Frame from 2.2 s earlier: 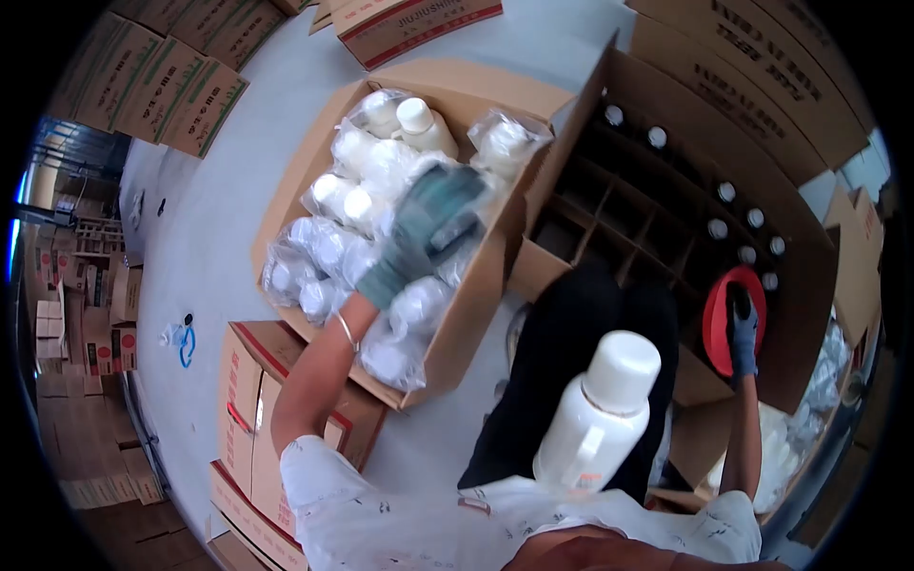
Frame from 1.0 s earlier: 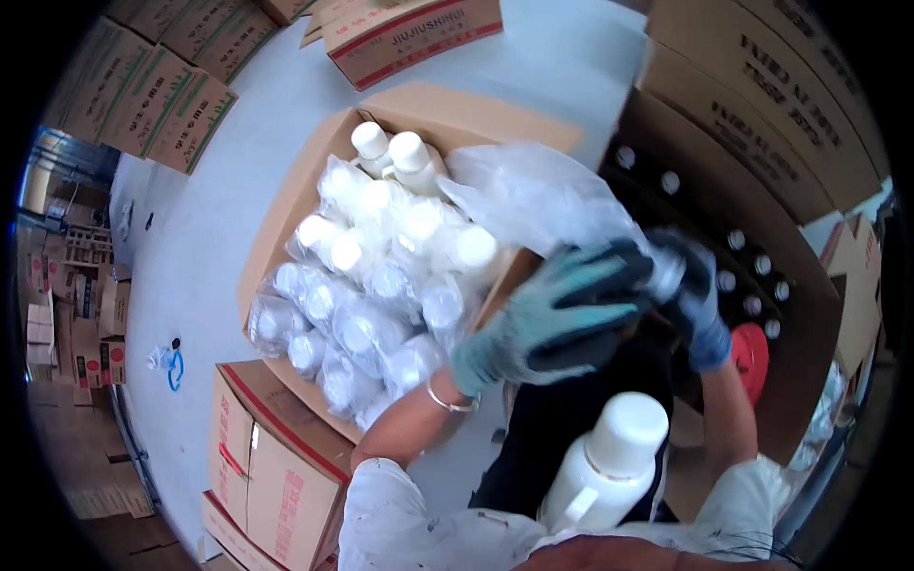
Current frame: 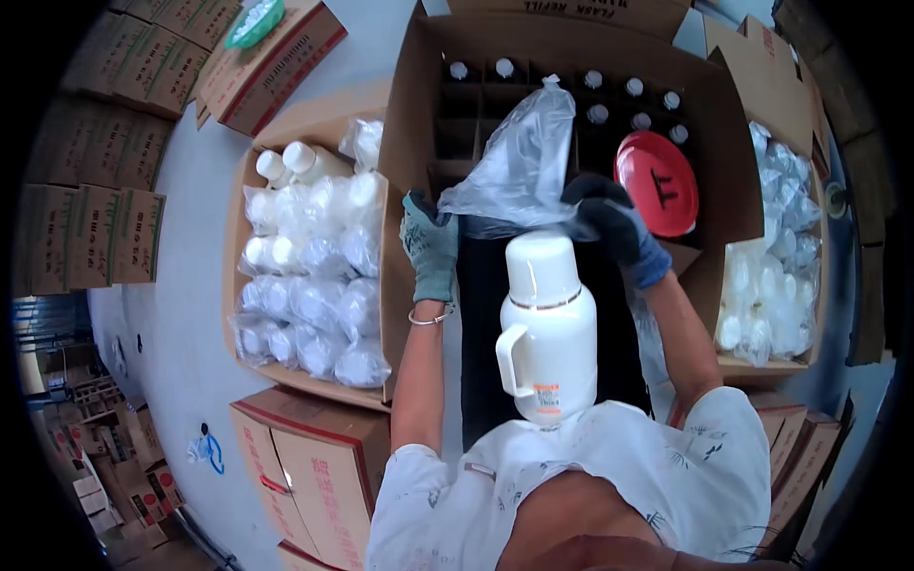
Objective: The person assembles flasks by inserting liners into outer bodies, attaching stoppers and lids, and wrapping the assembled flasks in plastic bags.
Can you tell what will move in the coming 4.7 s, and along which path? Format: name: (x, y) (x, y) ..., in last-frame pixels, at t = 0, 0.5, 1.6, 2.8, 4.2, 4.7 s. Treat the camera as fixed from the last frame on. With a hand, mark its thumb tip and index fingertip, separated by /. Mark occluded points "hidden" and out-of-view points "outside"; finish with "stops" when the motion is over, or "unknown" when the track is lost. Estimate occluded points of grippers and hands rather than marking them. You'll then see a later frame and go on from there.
white flask with handle and orange label: (547, 335) (547, 335) (278, 189) (330, 149) stops
clear plastic bag: (517, 168) (517, 256) (270, 194) (326, 148) stops
white flask outer body with handle: (323, 167) (323, 167) hidden (308, 171) (572, 362) (433, 220)
white cup lid: (299, 157) (299, 157) hidden (302, 160) (586, 239) hidden
white flask base with black center plug: hidden hidden hidden hidden (547, 439) (521, 267)
left hand: (450, 206)/(417, 189) (487, 393)/(481, 367) (287, 227)/(290, 219) (302, 177)/(297, 178) (496, 281)/(505, 246) (377, 238)/(382, 214)
right hand: (581, 209)/(570, 202) (599, 338)/(599, 316) (428, 276)/(399, 249) (443, 268)/(426, 257) (656, 242)/(598, 177) (641, 162)/(646, 142)

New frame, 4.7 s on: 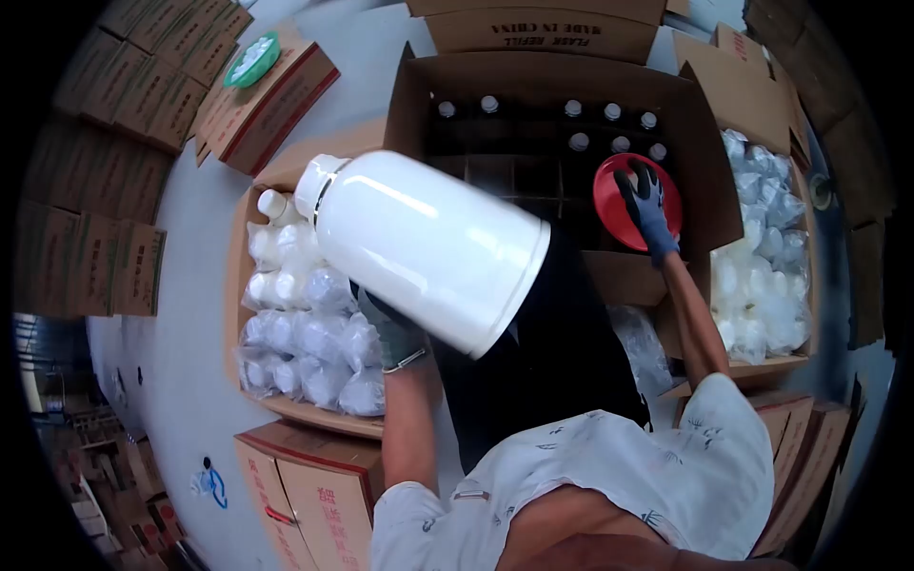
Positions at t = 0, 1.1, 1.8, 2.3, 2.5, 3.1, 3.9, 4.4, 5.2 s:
white flask outer body with handle: (428, 250) (530, 356) (511, 344) (511, 344) (511, 344) (511, 344) (511, 344) (511, 344) (458, 375)
white flask base with black center plug: (514, 293) (517, 299) (464, 176) (474, 167) (507, 176) (566, 195) stops
silver glass flask liner: (488, 106) (488, 106) (488, 106) (488, 106) (488, 106) (495, 123) (509, 162) (452, 224) (493, 342)
left hand: (378, 267)/(381, 246) (437, 328)/(448, 294) (430, 190)/(469, 170) (460, 170)/(476, 169) (506, 192)/(496, 155) (452, 173)/(457, 158) (495, 187)/(435, 141) (444, 246)/(384, 153) (440, 368)/(411, 332)
right hand: (620, 183)/(623, 163) (578, 303)/(558, 278) (508, 186)/(508, 122) (492, 182)/(500, 128) (513, 167)/(512, 152) (482, 118)/(479, 97) (574, 134)/(562, 132) (551, 244)/(535, 227) (527, 406)/(492, 311)

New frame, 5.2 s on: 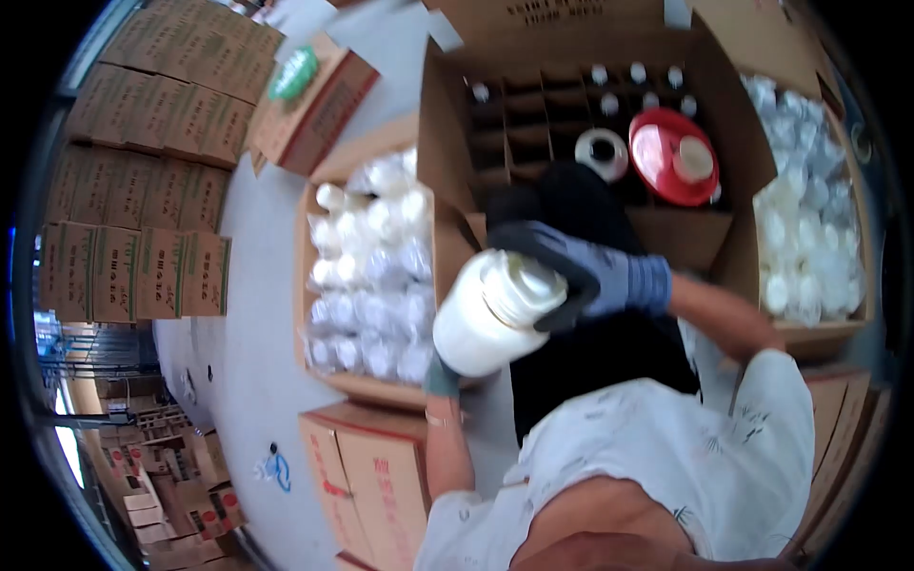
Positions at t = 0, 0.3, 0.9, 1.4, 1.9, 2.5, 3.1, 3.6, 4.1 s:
white flask outer body with handle: (488, 317) (488, 284) (489, 260) (562, 294) (564, 295) (564, 295) (579, 310) (602, 329) (611, 252)
white flask base with black center plug: (601, 153) (601, 153) (601, 153) (595, 157) (522, 124) (529, 213) (561, 254) (657, 312) (670, 241)
silver glass flask liner: (523, 285) (505, 225) (541, 238) (565, 247) (554, 262) (554, 262) hidden hidden hidden
left hand: (475, 314)/(451, 285) (479, 310)/(460, 284) (460, 247)/(463, 210) (555, 256)/(550, 251) (521, 138)/(499, 112) (511, 231)/(512, 204) (556, 276)/(544, 244) (546, 298)/(562, 290) (572, 257)/(578, 229)
right hand: (544, 334)/(500, 238) (503, 275)/(482, 180) (583, 311)/(577, 239) (590, 155)/(580, 134) (533, 115)/(511, 113) (584, 134)/(562, 153) (540, 238)/(516, 233) (659, 302)/(654, 267) (661, 196)/(631, 191)

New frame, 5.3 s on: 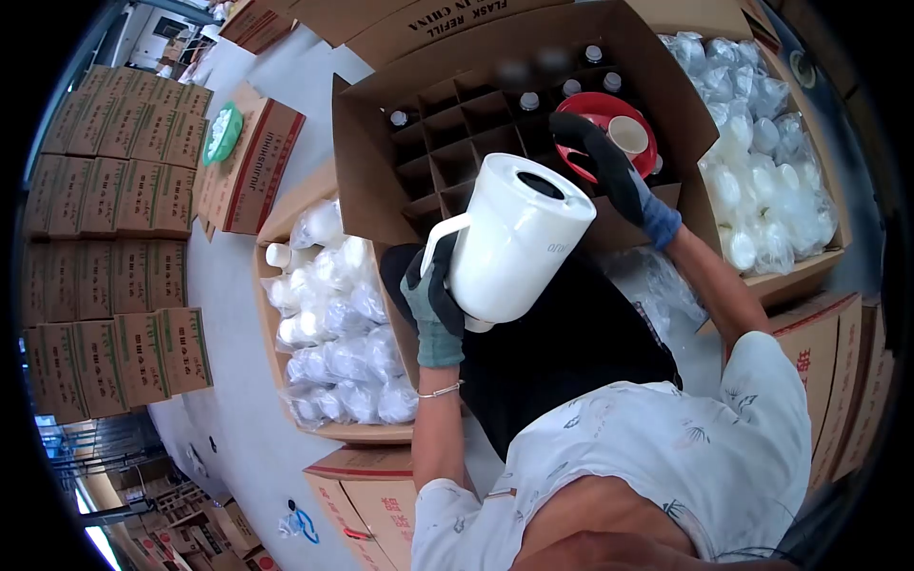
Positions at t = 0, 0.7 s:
white flask outer body with handle: (511, 246) (510, 272)
white flask base with black center plug: (540, 187) (535, 213)
right hand: (586, 141)/(560, 122) (587, 120)/(602, 102)

